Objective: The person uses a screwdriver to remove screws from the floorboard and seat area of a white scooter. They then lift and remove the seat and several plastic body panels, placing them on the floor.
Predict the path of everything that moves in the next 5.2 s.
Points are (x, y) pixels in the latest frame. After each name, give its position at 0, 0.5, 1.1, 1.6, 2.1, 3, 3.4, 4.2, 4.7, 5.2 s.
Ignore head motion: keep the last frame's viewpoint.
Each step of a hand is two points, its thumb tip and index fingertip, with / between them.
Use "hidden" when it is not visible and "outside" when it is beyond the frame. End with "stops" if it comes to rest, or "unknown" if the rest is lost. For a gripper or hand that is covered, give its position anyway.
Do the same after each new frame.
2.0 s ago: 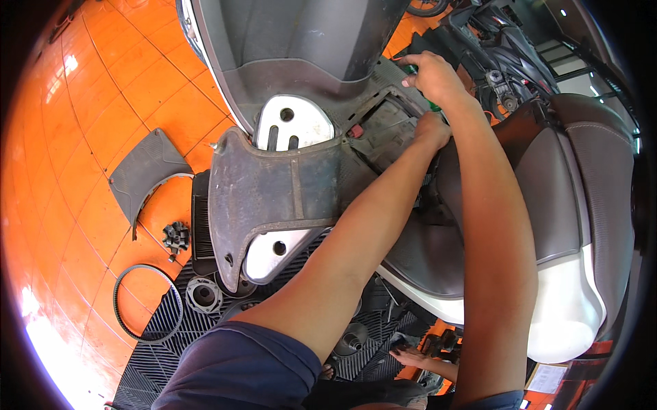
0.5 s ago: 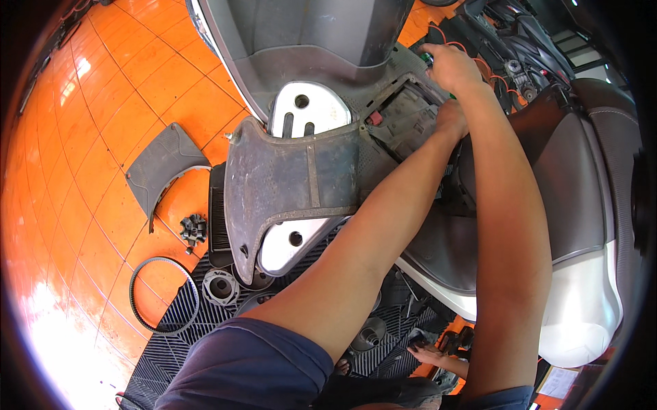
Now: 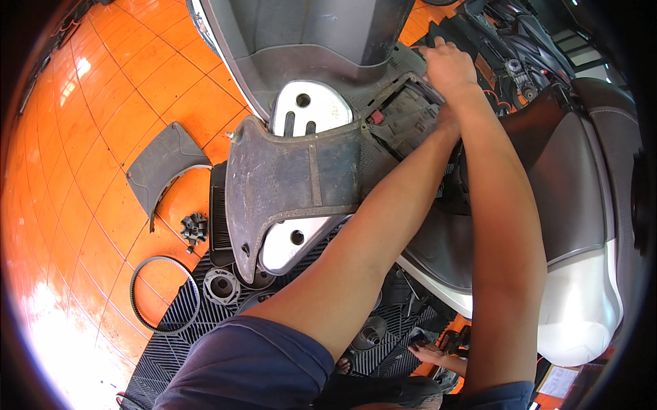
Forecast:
right hand: (430, 65)/(425, 50) (431, 66)/(431, 59) (424, 65)/(430, 58) (432, 63)/(433, 51) (431, 53)/(429, 41) (435, 55)/(436, 41) stops

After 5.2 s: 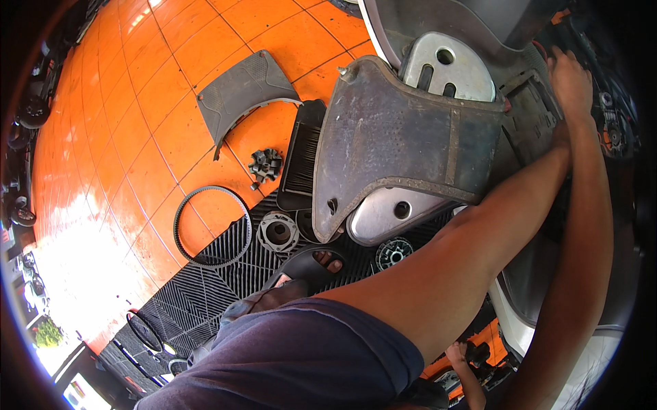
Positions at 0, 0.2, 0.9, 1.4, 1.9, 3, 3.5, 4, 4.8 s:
green and black screwdriver: hidden hidden (571, 380) (511, 385) (505, 389) (505, 388) (500, 383) (501, 380) hidden
left hand: (587, 141)/(582, 134) (587, 143)/(582, 136) (577, 157)/(570, 153) (574, 150)/(567, 146) (566, 144)/(560, 140) (567, 138)/(565, 140) (567, 144)/(567, 138) (572, 146)/(568, 148) (570, 131)/(572, 140)

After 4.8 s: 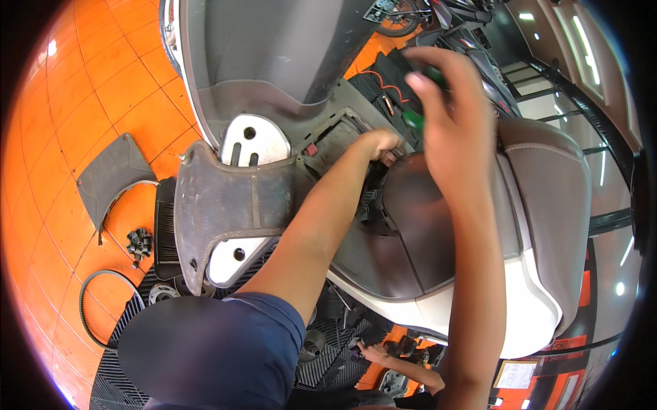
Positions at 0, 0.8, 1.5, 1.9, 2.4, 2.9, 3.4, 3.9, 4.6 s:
green and black screwdriver: (419, 108) (395, 123) (395, 127) (395, 121) (400, 123) (393, 94) stops
left hand: (402, 148)/(406, 155) (408, 158)/(409, 161) (412, 153)/(410, 160) (415, 150)/(412, 160) (414, 154)/(414, 162) (408, 151)/(406, 156) (403, 152)/(400, 155) (421, 155)/(411, 160) (424, 154)/(409, 159)
right hand: (428, 88)/(428, 70) (385, 103)/(384, 95) (383, 104)/(382, 96) (386, 99)/(387, 91) (385, 100)/(386, 92) (386, 94)/(385, 86) (382, 96)/(381, 87) (386, 97)/(382, 87) (389, 94)/(390, 86)

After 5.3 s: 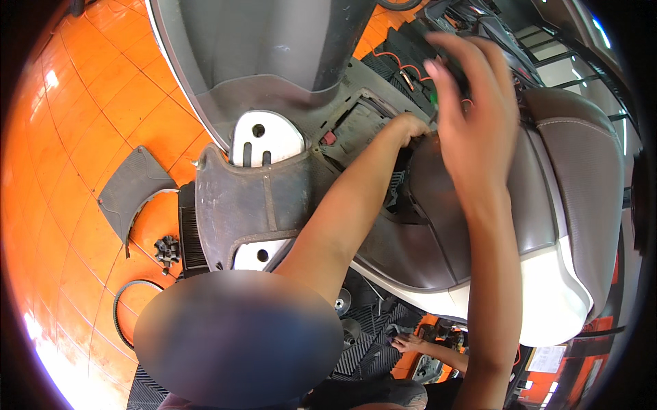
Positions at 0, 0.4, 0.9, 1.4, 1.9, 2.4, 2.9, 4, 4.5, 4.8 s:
green and black screwdriver: (441, 90) (449, 355) (445, 368) (450, 377) (445, 376) (442, 388) (447, 393) (434, 378) (448, 370) (460, 382)
curved dark grey plastic body panel: (452, 205) (452, 205) (452, 205) (452, 205) (452, 205) (452, 205) (475, 192) (433, 155) (498, 107) hidden
left hand: (442, 146)/(439, 148) (440, 153)/(440, 154) (438, 152)/(438, 156) (433, 135)/(428, 136) (378, 85)/(377, 78) (432, 135)/(423, 148) (419, 130)/(411, 142) (399, 115)/(404, 125) (401, 23)/(414, 41) unknown
right hand: (448, 81)/(446, 57) (468, 361)/(481, 349) (460, 371)/(468, 365) (462, 379)/(467, 374) (458, 378)/(464, 373) (452, 387)/(460, 381) (456, 392)/(464, 388) (440, 370)/(453, 365) (457, 368)/(459, 364) (468, 379)/(471, 372)

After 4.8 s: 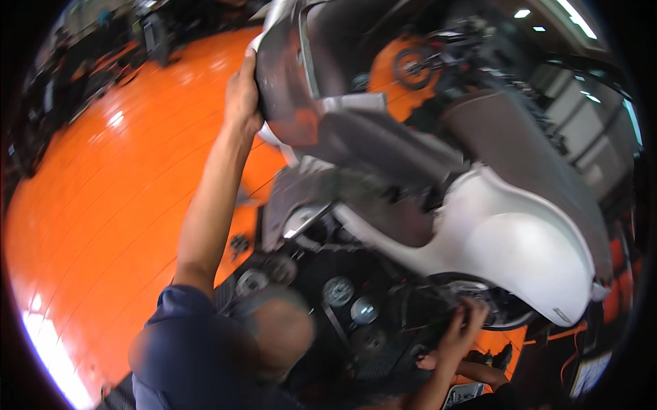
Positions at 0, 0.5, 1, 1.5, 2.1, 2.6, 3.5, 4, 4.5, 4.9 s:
green and black screwdriver: (452, 313) (446, 315) (436, 310) (435, 306) (418, 298) (415, 286) hidden hidden hidden hidden
curved dark grey plastic body panel: (313, 97) (199, 203) (237, 181) (251, 168) stops
brown scooter seat: (524, 154) (524, 154) (524, 154) (524, 154) (524, 154) (549, 185) (509, 180) stops
left hand: (241, 61)/(263, 70) (163, 210)/(169, 212) (202, 178)/(204, 186) (223, 199)/(225, 201) (455, 159)/(457, 137) (542, 200)/(557, 177) (397, 29)/(400, 15) (402, 29)/(402, 15) (405, 28)/(400, 18) (407, 20)/(401, 13)
right hand: (459, 308)/(459, 301) (458, 310)/(456, 305) (446, 308)/(448, 301) (443, 308)/(443, 302) (417, 300)/(421, 290) (412, 290)/(416, 281) (393, 311)/(393, 303) (395, 300)/(397, 295) (402, 300)/(402, 295) (407, 307)/(407, 297)

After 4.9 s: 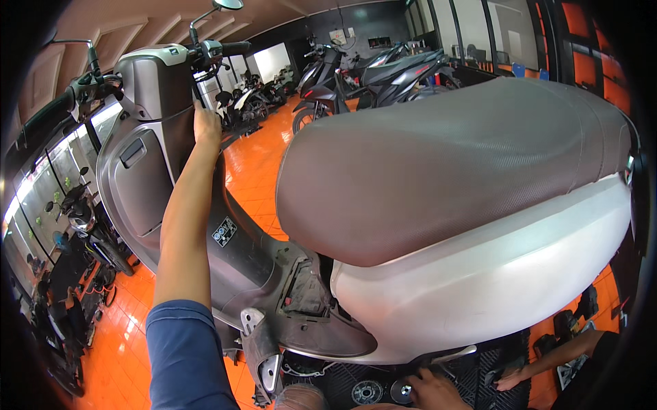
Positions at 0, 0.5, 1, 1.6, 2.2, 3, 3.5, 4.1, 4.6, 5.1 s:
brown scooter seat: (447, 164) (447, 164) (447, 164) (447, 164) (475, 131) (204, 88) (239, 131) (267, 158) (384, 74) (377, 36)
left hand: (218, 125)/(211, 123) (218, 127)/(213, 121) (222, 132)/(218, 129) (222, 131)/(220, 123) (485, 211)/(524, 134) (157, 108)/(133, 86) (166, 104)/(139, 92) (363, 353)/(359, 332) (418, 107)/(348, 22) (344, 67)/(305, 17)
right hand: (413, 392)/(408, 382) (401, 391)/(400, 377) (409, 388)/(408, 373) (405, 390)/(401, 377) (394, 386)/(390, 373) (406, 386)/(403, 373) (407, 390)/(402, 382) outside/(429, 404) outside/(431, 400) outside/(439, 401)

